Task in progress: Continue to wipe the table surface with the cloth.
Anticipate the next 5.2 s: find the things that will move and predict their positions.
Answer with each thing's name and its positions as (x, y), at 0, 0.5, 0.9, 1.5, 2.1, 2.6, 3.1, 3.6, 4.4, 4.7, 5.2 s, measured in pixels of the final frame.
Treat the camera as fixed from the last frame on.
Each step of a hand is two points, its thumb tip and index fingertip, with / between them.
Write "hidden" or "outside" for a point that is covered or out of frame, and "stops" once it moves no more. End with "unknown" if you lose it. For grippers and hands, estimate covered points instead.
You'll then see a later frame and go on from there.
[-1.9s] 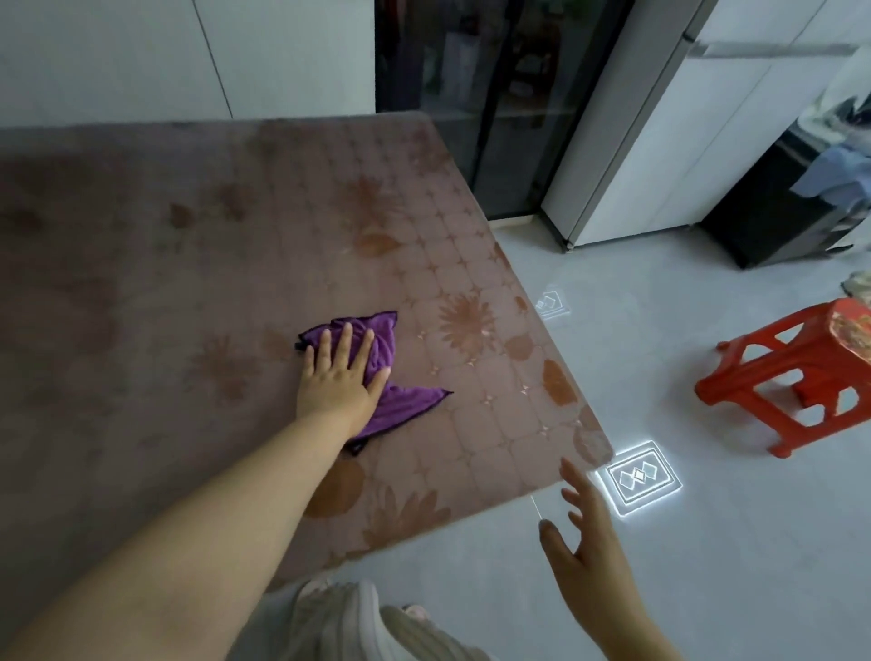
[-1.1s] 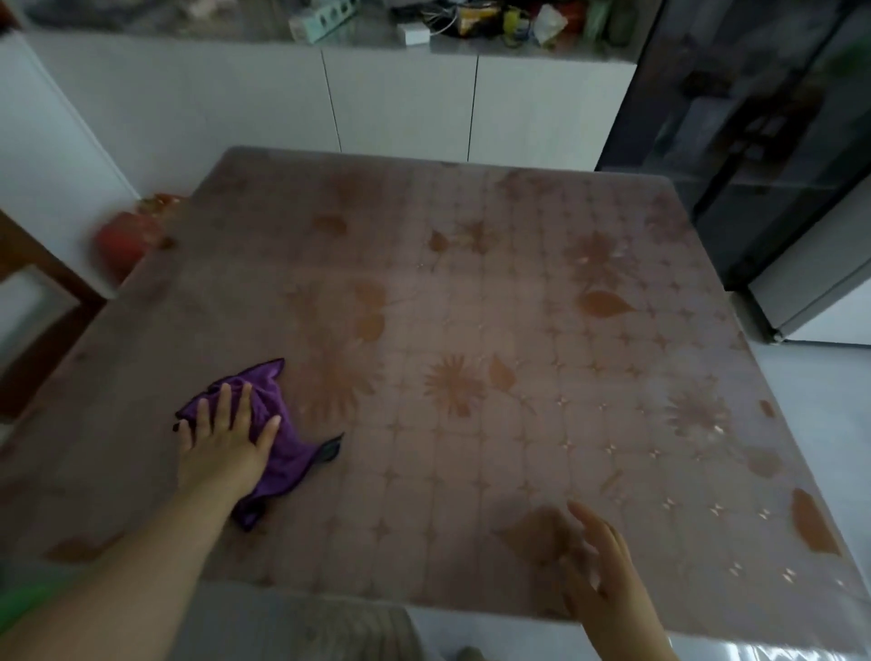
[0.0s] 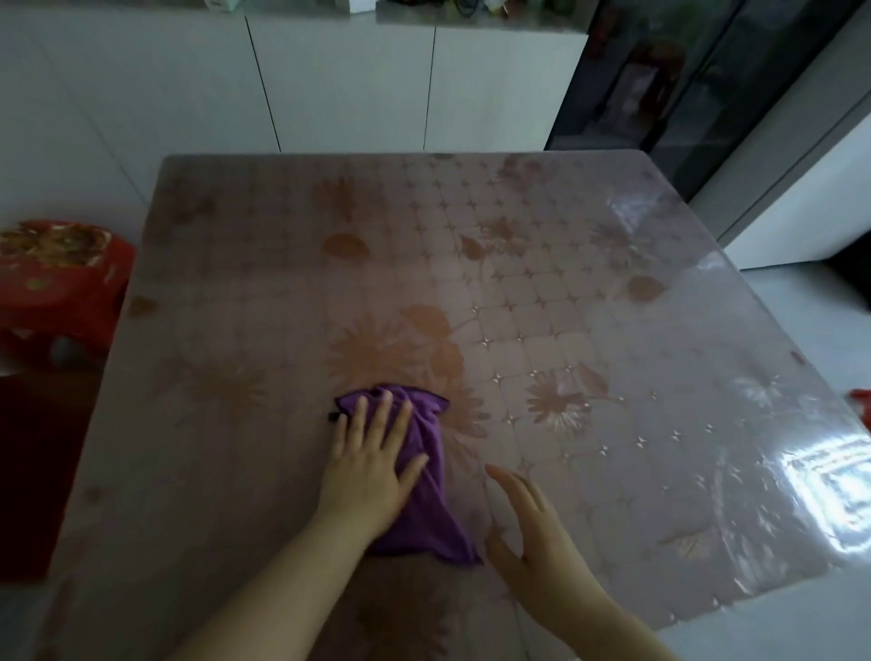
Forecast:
purple and black cloth: (415, 470) (476, 484) (499, 520) (577, 487) (582, 469) (549, 387) (612, 452) (425, 530) (270, 613) (410, 541) (412, 607)
left hand: (420, 451)/(400, 396) (501, 489)/(485, 431) (374, 465)/(330, 409) (479, 470)/(450, 422) (452, 503)/(410, 455) (484, 514)/(445, 457) (512, 504)/(474, 447) (399, 540)/(375, 470) (231, 617)/(205, 538) (182, 655)/(143, 576) outside
right hand: (483, 528)/(480, 461) (540, 564)/(544, 499) (436, 537)/(443, 464) (544, 466)/(553, 405) (567, 457)/(548, 416) (517, 396)/(509, 354) (588, 441)/(584, 395) (380, 597)/(371, 529) outside/(190, 610) (372, 537)/(396, 476) (383, 619)/(390, 540)

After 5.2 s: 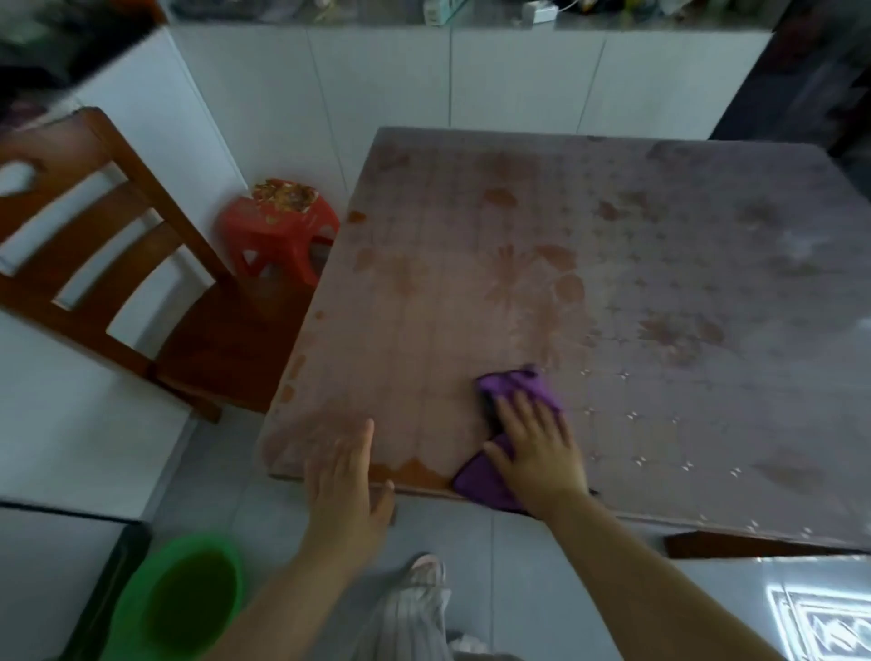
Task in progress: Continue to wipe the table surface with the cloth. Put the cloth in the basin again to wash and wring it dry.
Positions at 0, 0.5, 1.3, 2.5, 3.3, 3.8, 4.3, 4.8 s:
purple and black cloth: (510, 439) (628, 424) (30, 598) (194, 588) (184, 588) (192, 600) (197, 583) (191, 589)
left hand: (387, 468)/(360, 409) (324, 557)/(285, 486) outside (192, 583)/(192, 570) (188, 573)/(189, 581) (193, 581)/(184, 579) (194, 578)/(191, 569) (191, 574)/(193, 573)
right hand: (488, 438)/(502, 390) (584, 427)/(609, 399) (49, 553)/(42, 550) (188, 617)/(193, 594) (187, 572)/(194, 573) (191, 604)/(186, 594) (209, 582)/(208, 572) (188, 602)/(182, 593)

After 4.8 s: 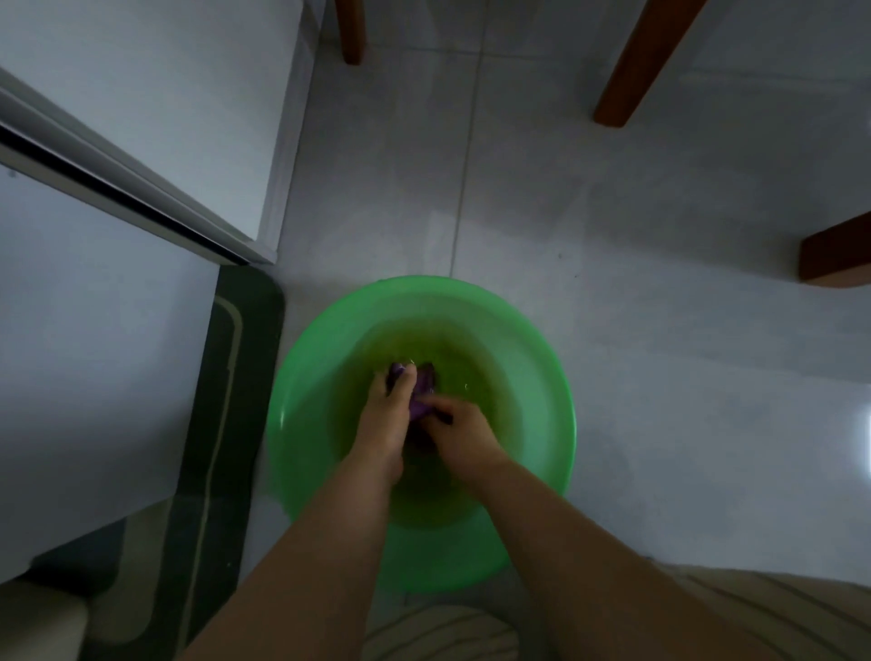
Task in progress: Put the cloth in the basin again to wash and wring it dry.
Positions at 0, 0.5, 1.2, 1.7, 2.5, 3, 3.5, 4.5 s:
purple and black cloth: (418, 395) (414, 426) (435, 458) (427, 486) (429, 463) (418, 456) hidden hidden
left hand: (413, 367)/(400, 365) (416, 363)/(416, 378) (468, 414)/(491, 409) (455, 404)/(485, 399) (448, 421)/(476, 418) (457, 385)/(427, 436) (430, 346)/(418, 428) unknown
right hand: (423, 421)/(403, 403) (421, 419)/(415, 411) (399, 471)/(372, 424) (402, 452)/(386, 441) (390, 484)/(378, 438) (385, 495)/(392, 498) (397, 454)/(392, 455) outside

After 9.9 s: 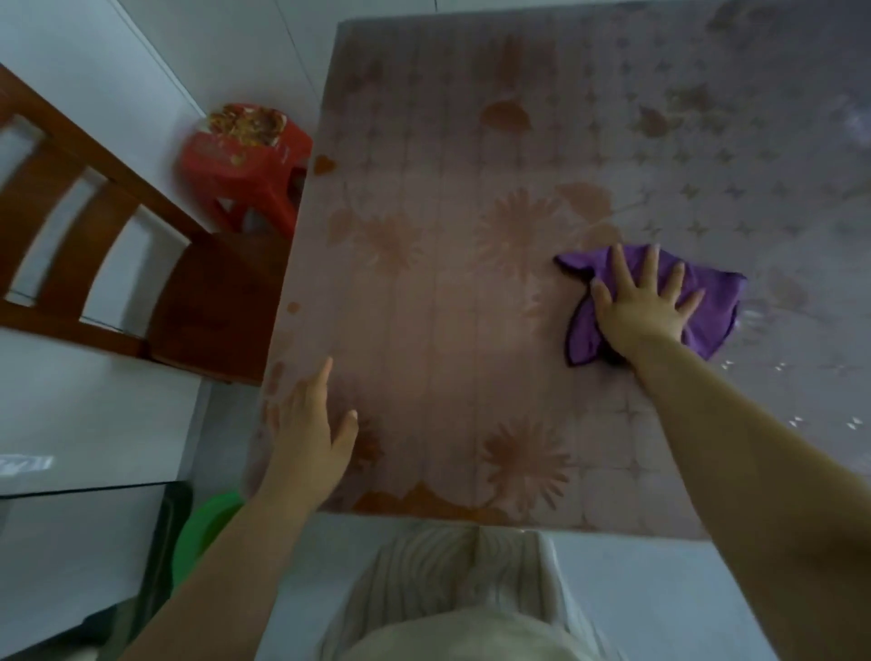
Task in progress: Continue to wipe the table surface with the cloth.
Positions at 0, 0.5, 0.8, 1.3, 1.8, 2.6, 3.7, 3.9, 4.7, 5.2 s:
purple and black cloth: (653, 303) (460, 403) (642, 361) (679, 460) (821, 495) outside outside outside outside outside
left hand: (354, 406)/(326, 353) (324, 378)/(306, 322) (331, 381)/(314, 328) (469, 386)/(463, 324) (793, 487)/(783, 410) outside outside outside outside outside
right hand: (596, 281)/(618, 249) (430, 406)/(422, 361) (579, 329)/(606, 299) (655, 454)/(653, 405) (795, 492)/(779, 436) outside outside outside outside outside

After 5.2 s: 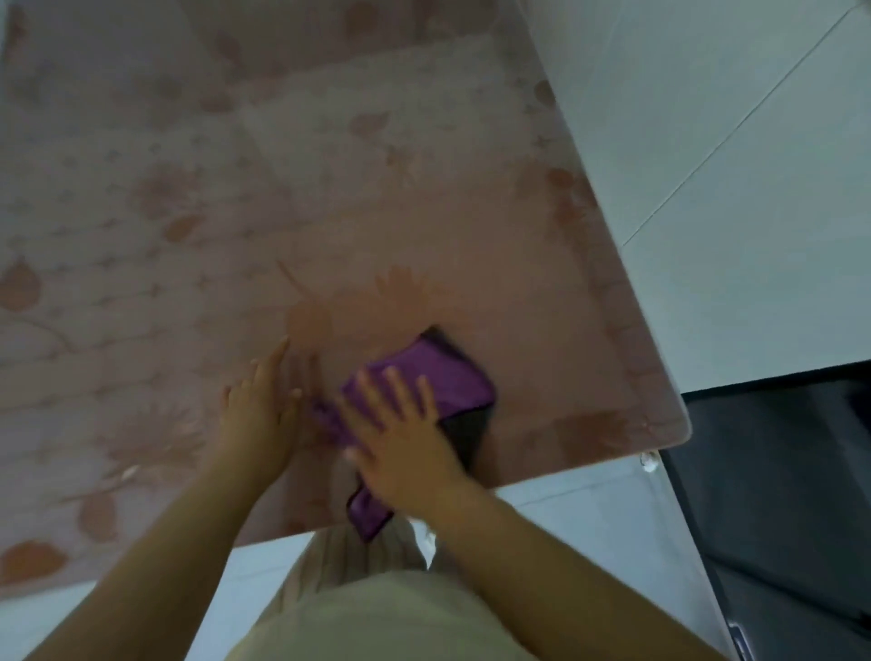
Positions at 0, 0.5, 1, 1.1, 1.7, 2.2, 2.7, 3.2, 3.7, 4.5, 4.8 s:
purple and black cloth: (411, 416) (527, 220) (288, 377) (324, 363) (321, 412) (588, 381) (570, 290) (531, 233) (548, 242) (450, 94) (490, 130)
left hand: (295, 393)/(285, 340) (227, 383)/(200, 341) (205, 351)/(180, 315) (213, 343)/(196, 306) (247, 348)/(228, 306) (540, 341)/(512, 292) (511, 380)/(448, 358) (490, 330)/(433, 315) (516, 345)/(455, 333) (462, 167)/(411, 175) (472, 148)/(424, 157)
right hand: (356, 447)/(349, 399) (465, 214)/(482, 179) (245, 422)/(221, 378) (300, 386)/(279, 337) (285, 456)/(274, 417) (556, 426)/(528, 397) (542, 305)/(510, 273) (515, 262)/(476, 237) (538, 265)/(495, 247) (456, 115)/(416, 115) (529, 153)/(494, 170)

